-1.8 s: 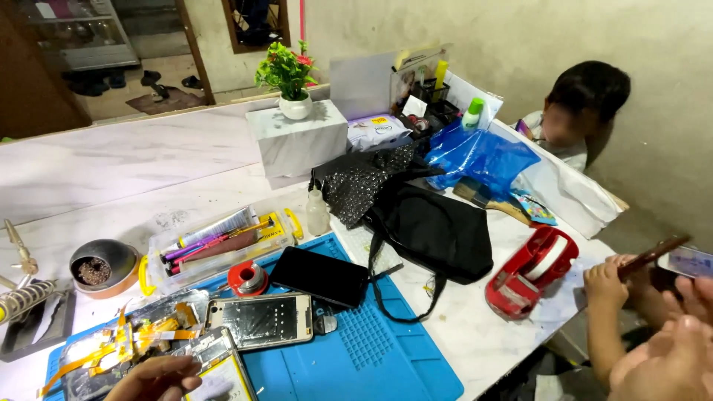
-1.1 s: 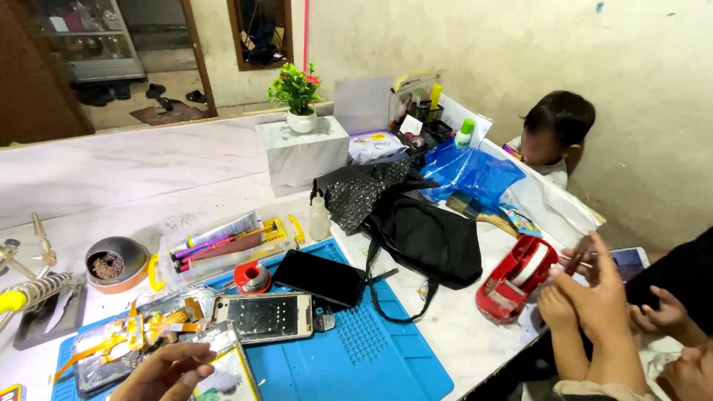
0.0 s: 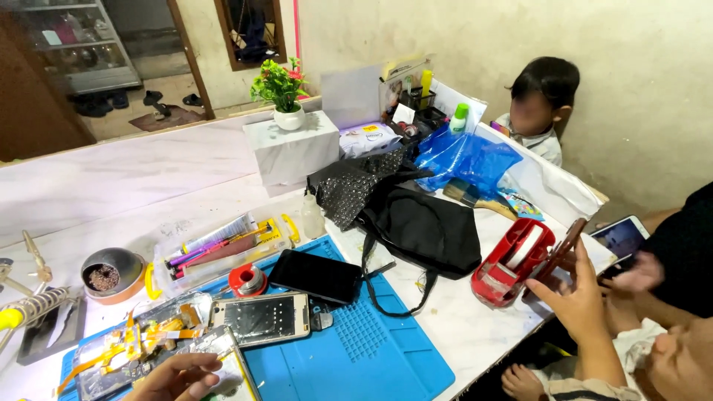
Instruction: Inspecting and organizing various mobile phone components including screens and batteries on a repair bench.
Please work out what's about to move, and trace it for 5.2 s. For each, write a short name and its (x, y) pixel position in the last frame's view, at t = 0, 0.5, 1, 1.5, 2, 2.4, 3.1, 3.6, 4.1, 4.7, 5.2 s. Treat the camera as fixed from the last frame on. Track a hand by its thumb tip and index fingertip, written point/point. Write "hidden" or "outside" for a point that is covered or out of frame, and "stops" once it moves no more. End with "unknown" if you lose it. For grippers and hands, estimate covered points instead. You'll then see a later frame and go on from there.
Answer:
smartphone in dark red case: (556, 258) (549, 257) (549, 257) (549, 257) (559, 267) (439, 316) (320, 376) (320, 376) (320, 374) (319, 376) (328, 368)
left hand: (208, 387)/(216, 361) (207, 384)/(218, 362) (211, 394)/(223, 369) (210, 389)/(223, 365) (210, 386)/(221, 361) (327, 385)/(329, 342) (305, 357)/(308, 326) (303, 381)/(302, 325) (291, 362)/(298, 323) (286, 353)/(299, 322) (301, 394)/(305, 313)
right hand: (532, 282)/(572, 233) (521, 298)/(566, 264) (549, 286)/(586, 254) (571, 272)/(586, 242) (521, 296)/(589, 258) (418, 364)/(471, 283) outside/(340, 329) outside/(345, 342) outside/(349, 343) outside/(344, 346) outside/(361, 337)

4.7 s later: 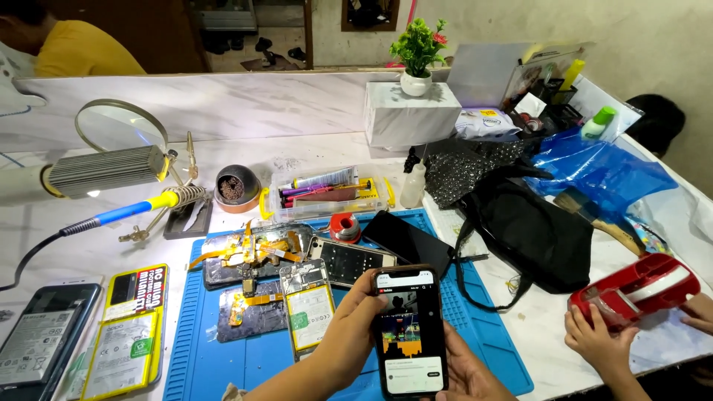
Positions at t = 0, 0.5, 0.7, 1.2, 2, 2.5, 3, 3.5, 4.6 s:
left hand: (386, 300)/(400, 278) (394, 341)/(407, 271) (393, 342)/(407, 273) (393, 327)/(409, 275) (393, 312)/(410, 276) (397, 315)/(416, 285) (391, 306)/(408, 277) (394, 320)/(411, 280) (395, 305)/(410, 282)
right hand: (430, 382)/(430, 314) (425, 377)/(442, 313) (402, 383)/(443, 304) (411, 390)/(438, 307) (419, 377)/(439, 310) (451, 328)/(429, 314) (414, 384)/(433, 314) (418, 379)/(433, 315) (422, 380)/(436, 317)

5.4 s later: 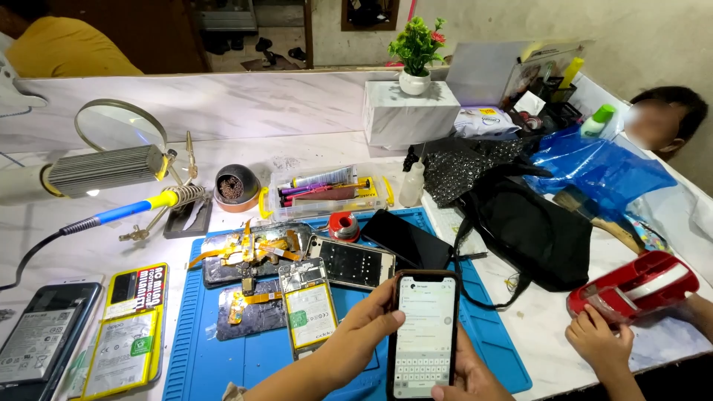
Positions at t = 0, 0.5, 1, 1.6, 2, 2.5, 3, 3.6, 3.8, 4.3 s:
left hand: (404, 312)/(420, 280) (414, 357)/(417, 263) (421, 365)/(416, 264) (420, 368)/(409, 264) (418, 368)/(413, 268) (414, 368)/(411, 267) (422, 358)/(408, 264) (426, 360)/(409, 265) stops
right hand: (428, 377)/(442, 309) (440, 368)/(452, 314) (437, 380)/(450, 312) (430, 378)/(452, 312) (438, 374)/(450, 312) (429, 372)/(450, 312) (421, 379)/(451, 309) (421, 379)/(449, 310) (427, 373)/(448, 311) (424, 381)/(443, 312)

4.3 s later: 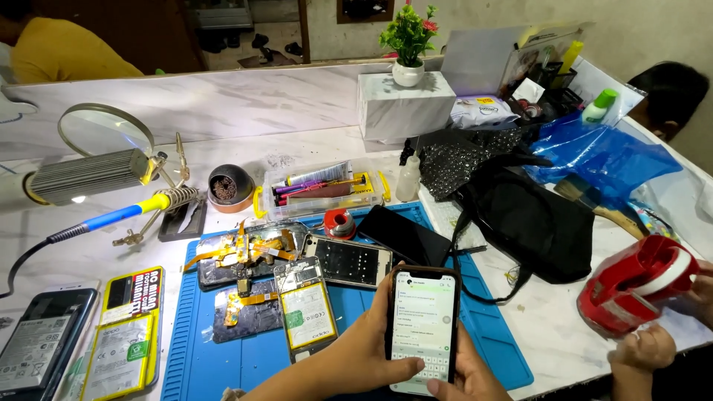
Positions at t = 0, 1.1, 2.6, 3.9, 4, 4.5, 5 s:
left hand: (424, 361)/(404, 263) (418, 373)/(400, 257) (402, 369)/(402, 263) (401, 369)/(402, 262) (400, 368)/(401, 263) (404, 370)/(404, 266) (407, 324)/(417, 285)

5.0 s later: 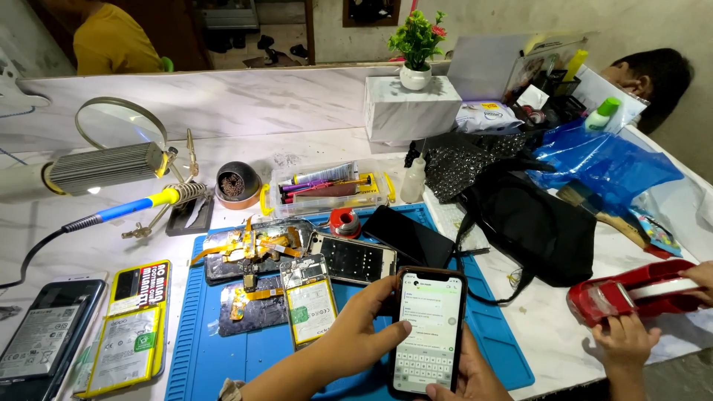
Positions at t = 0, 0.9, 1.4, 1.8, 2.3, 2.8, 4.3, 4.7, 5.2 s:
smartphone in dark red case: (428, 332) (428, 331) (427, 331) (427, 333) (430, 332) (425, 332) (419, 306) (582, 309) outside
left hand: (411, 322)/(421, 285) (413, 353)/(421, 281) (411, 357)/(418, 279) (409, 370)/(412, 270) (409, 358)/(421, 278) (399, 304)/(421, 285) (387, 296)/(402, 292) (406, 313)/(423, 294) (411, 318)/(429, 310)
right hand: (420, 379)/(447, 308) (422, 381)/(453, 309) (423, 380)/(451, 307) (428, 376)/(450, 308) (453, 341)/(456, 315) (414, 382)/(445, 301) (390, 345)/(461, 285) (506, 323)/(614, 285) (650, 314)/outside

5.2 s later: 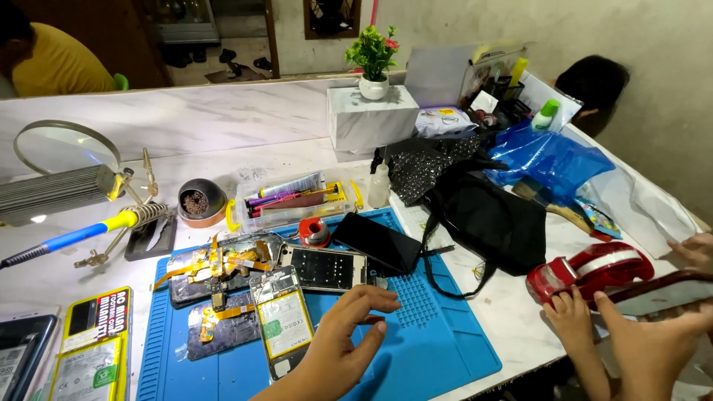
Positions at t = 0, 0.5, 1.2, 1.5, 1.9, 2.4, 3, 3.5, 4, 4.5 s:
smartphone in dark red case: (660, 294) (638, 276) stops
red tape dispenser: (590, 273) (590, 273) (590, 273) (590, 273) (590, 273) (590, 273) (590, 273) (542, 258) (567, 239) (564, 238)
left hand: (383, 321)/(399, 311) (388, 326)/(403, 318) (390, 333)/(407, 321) (392, 334)/(407, 322) (383, 329)/(398, 319) (299, 309)/(316, 294) (308, 320)/(328, 308) (495, 324)/(506, 283) (517, 314)/(541, 268) (517, 317)/(535, 276)
right hand: (599, 295)/(698, 292) (582, 285)/(664, 271) (590, 292)/(670, 269) (587, 294)/(676, 280) (599, 308)/(662, 294) (600, 245)/(610, 229) (610, 227)/(601, 243) (576, 245)/(572, 249) (545, 253)/(544, 261) (538, 257)/(536, 269)

